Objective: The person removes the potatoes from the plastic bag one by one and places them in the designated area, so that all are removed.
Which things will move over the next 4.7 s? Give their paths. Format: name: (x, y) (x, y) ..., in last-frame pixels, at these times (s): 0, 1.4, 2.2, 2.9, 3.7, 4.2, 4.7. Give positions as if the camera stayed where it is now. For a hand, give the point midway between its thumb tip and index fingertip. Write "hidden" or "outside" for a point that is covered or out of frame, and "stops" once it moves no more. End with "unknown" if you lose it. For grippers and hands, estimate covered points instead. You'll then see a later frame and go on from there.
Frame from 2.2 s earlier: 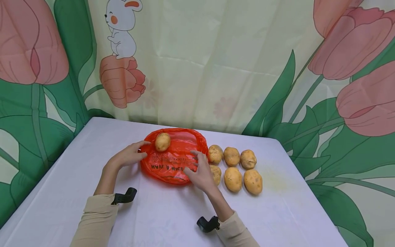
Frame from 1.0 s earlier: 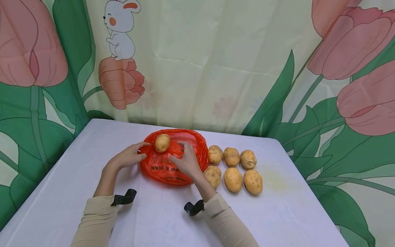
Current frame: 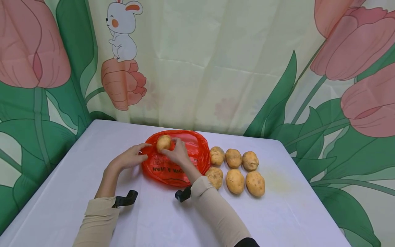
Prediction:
yellow-brown potato: (164, 144) (163, 143) (166, 143) (168, 143) (173, 148) (181, 153) (192, 156)
right hand: (168, 145) (163, 142) (166, 142) (169, 142) (174, 149) (181, 155) (193, 159)

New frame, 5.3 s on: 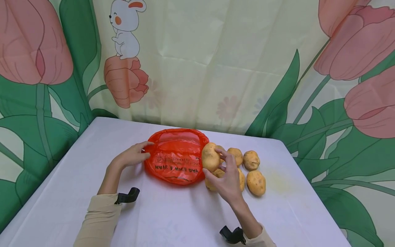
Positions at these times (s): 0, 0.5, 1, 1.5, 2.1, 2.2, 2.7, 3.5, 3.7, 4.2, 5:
yellow-brown potato: (210, 157) (220, 157) (235, 158) (251, 161) (267, 168) (271, 169) (280, 173) (279, 179) (278, 180) (276, 182) (276, 184)
right hand: (211, 160) (222, 160) (237, 161) (254, 164) (270, 171) (273, 172) (282, 176) (281, 182) (280, 183) (278, 185) (278, 187)

